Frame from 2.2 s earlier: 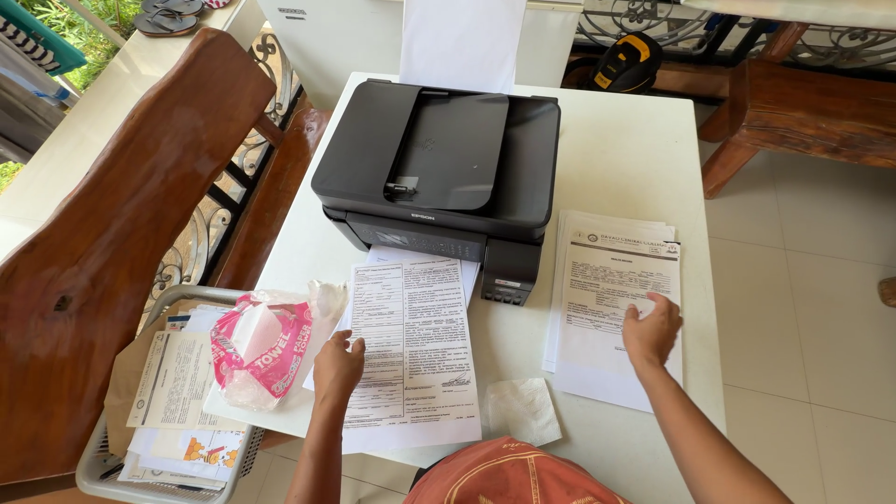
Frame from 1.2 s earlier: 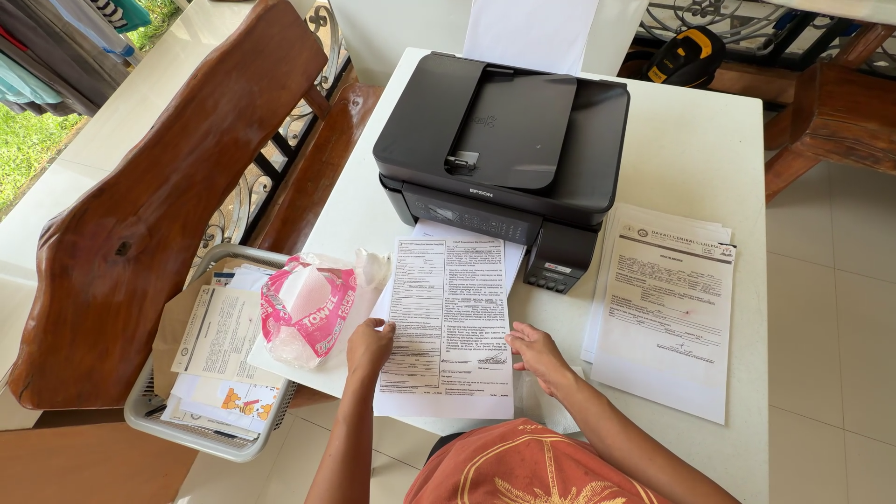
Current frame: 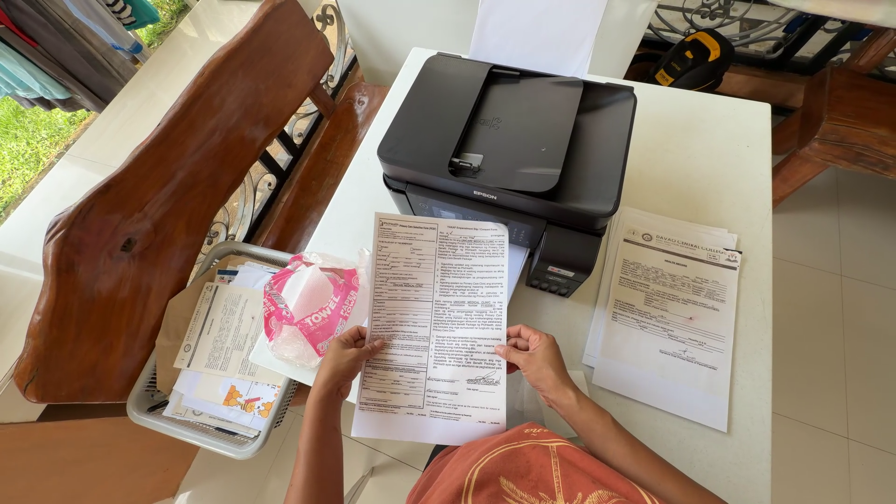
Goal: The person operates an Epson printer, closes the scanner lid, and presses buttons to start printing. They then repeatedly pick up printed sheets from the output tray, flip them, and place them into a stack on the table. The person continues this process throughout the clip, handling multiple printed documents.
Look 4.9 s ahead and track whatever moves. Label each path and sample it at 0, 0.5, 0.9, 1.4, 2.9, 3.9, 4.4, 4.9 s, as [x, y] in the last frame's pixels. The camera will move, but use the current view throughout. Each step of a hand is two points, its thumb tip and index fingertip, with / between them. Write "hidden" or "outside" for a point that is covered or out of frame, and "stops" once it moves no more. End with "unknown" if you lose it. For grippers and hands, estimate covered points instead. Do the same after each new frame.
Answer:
two-column printed form with signature: [435, 326] [437, 318] [458, 308] [531, 292] [670, 321] stops
mostly blank sheet with a few printed lines: hidden hidden hidden [507, 299] [507, 299] [438, 289] [425, 284] [442, 338]
left hand: [383, 341]/[381, 339] [383, 333]/[382, 332] [398, 323]/[397, 320] [467, 301]/[466, 300] [510, 315]/[510, 309] [359, 316]/[364, 316] [335, 299]/[368, 313] [389, 336]/[394, 335]
right hand: [497, 346]/[495, 341] [502, 345]/[499, 341] [523, 342]/[519, 335] [593, 341]/[591, 332] [598, 328]/[608, 316] [475, 372]/[473, 343] [471, 356]/[470, 359] [464, 387]/[465, 392]

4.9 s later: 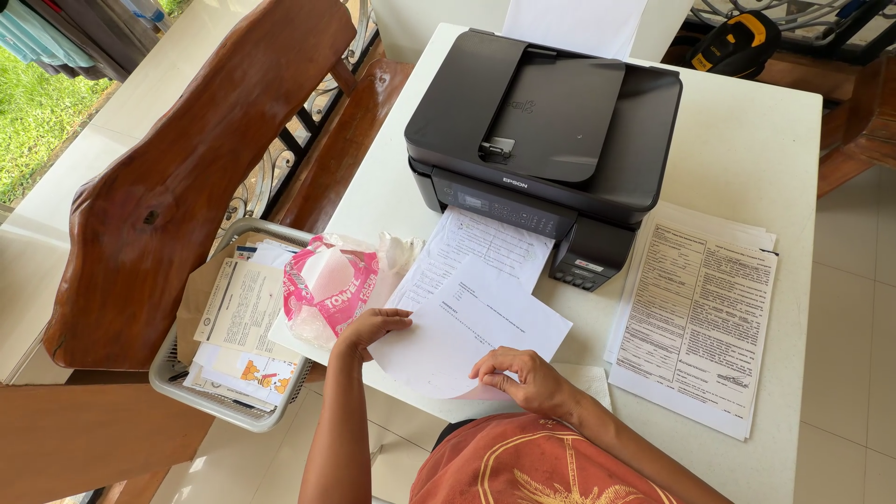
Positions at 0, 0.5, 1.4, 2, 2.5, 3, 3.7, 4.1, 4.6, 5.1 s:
mostly blank sheet with a few printed lines: [469, 333] [448, 311] [494, 257] [611, 256] [706, 324] stops
wrinkled printed question sheet: [469, 255] [469, 255] [469, 255] [469, 255] [469, 255] [469, 255] [469, 255] [469, 291] [475, 272] [484, 271]
left hand: [407, 321]/[411, 320] [376, 310]/[379, 301] [413, 277]/[418, 268] [519, 295]/[523, 279] [634, 347]/[626, 305] [613, 343]/[613, 326] [385, 290]/[386, 282] [373, 304]/[370, 300] [375, 292]/[381, 296] [481, 314]/[465, 303]
right hand: [484, 380]/[485, 385] [524, 319]/[540, 300] [548, 302]/[546, 296] [649, 311]/[642, 312] [737, 369]/[736, 373] [746, 352]/[777, 348] [501, 348]/[505, 324] [476, 370]/[478, 329] [499, 334]/[497, 337] [513, 312]/[503, 316]

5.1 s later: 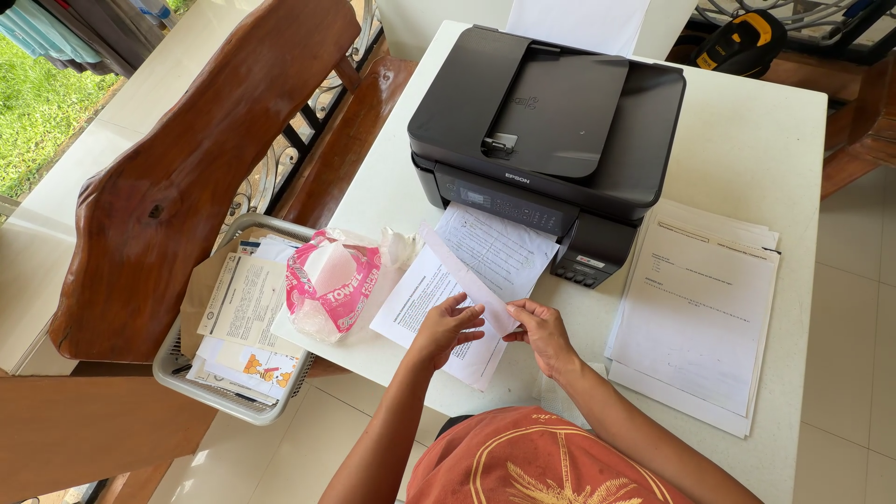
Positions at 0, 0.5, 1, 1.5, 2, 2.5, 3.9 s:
wrinkled printed question sheet: [483, 266] [487, 258] [484, 323] [484, 292] [673, 251] [702, 302] [684, 300]
left hand: [479, 308]/[464, 298] [436, 279]/[459, 285] [438, 308]/[435, 300] [423, 275]/[441, 264] [577, 255]/[583, 235] [624, 325]/[629, 326] [369, 294]/[359, 288]
right hand: [511, 307]/[502, 310] [498, 317]/[495, 315] [520, 371]/[519, 376] [555, 299]/[570, 287] [688, 307]/[688, 299] [732, 352]/[760, 353] [443, 360]/[448, 317]

